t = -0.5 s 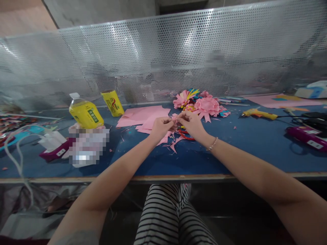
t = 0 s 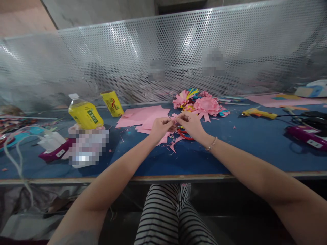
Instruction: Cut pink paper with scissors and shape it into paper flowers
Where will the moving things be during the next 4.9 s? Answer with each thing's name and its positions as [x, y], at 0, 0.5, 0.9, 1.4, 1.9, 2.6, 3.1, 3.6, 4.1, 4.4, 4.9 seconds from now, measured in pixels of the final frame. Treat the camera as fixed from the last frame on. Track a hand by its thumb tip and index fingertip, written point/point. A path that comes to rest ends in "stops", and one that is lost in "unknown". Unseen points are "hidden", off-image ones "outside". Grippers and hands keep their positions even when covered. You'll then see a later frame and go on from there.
left hand: [175, 122]/[175, 125] [176, 121]/[176, 125] [178, 123]/[177, 125] [176, 124]/[176, 125] [176, 124]/[177, 125] [175, 128]/[175, 129] [172, 123]/[175, 125] [172, 120]/[170, 121] [173, 120]/[170, 121] [175, 122]/[173, 123] [175, 121]/[172, 125]

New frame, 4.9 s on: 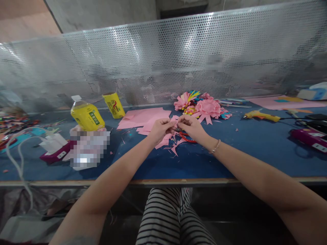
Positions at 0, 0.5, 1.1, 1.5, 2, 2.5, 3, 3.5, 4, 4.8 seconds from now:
right hand: [178, 124]/[179, 123] [179, 125]/[179, 124] [180, 124]/[179, 124] [180, 124]/[177, 124] [181, 123]/[177, 123] [181, 123]/[176, 124] [183, 125]/[174, 125] [183, 127]/[175, 128] [178, 125]/[182, 131] [180, 128]/[182, 133]

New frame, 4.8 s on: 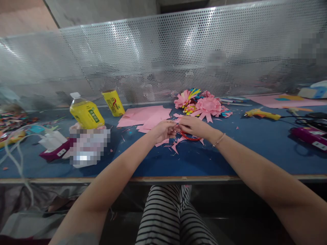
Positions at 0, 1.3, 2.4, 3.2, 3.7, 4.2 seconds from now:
right hand: [181, 126]/[182, 131] [180, 121]/[180, 121] stops

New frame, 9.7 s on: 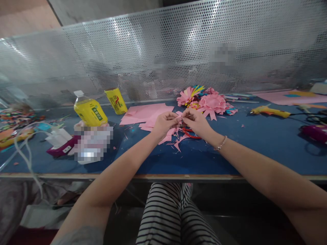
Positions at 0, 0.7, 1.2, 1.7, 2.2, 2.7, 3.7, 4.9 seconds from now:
left hand: [183, 119]/[178, 118] [182, 118]/[179, 116] [181, 118]/[179, 116] [181, 118]/[179, 116] [179, 117]/[178, 116] [176, 115]/[176, 115] [175, 115]/[174, 115] [180, 120]/[179, 115]
right hand: [183, 119]/[184, 118] [183, 119]/[183, 118] [183, 119]/[183, 118] [184, 119]/[182, 119] [184, 119]/[179, 119] [183, 122]/[177, 120] [183, 123]/[177, 121] [179, 118]/[184, 127]

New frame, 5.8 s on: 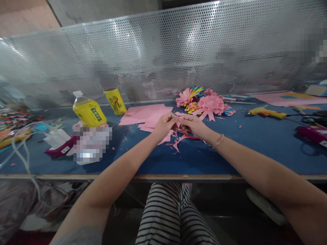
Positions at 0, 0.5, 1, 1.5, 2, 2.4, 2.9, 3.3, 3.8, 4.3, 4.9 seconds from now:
left hand: [180, 117]/[177, 121] [179, 117]/[177, 122] [181, 122]/[179, 121] [179, 122]/[178, 122] [175, 121]/[177, 120] [178, 119]/[177, 117] [177, 117]/[178, 116] [178, 118]/[178, 116] [177, 118]/[179, 116] [175, 118]/[179, 115] [179, 119]/[177, 113]
right hand: [179, 120]/[183, 125] [179, 118]/[184, 122] [178, 119]/[180, 120] [178, 121]/[178, 121] [179, 120]/[178, 120] [180, 118]/[179, 118] [181, 117]/[179, 117] [181, 117]/[179, 116] [180, 118]/[179, 116] stops

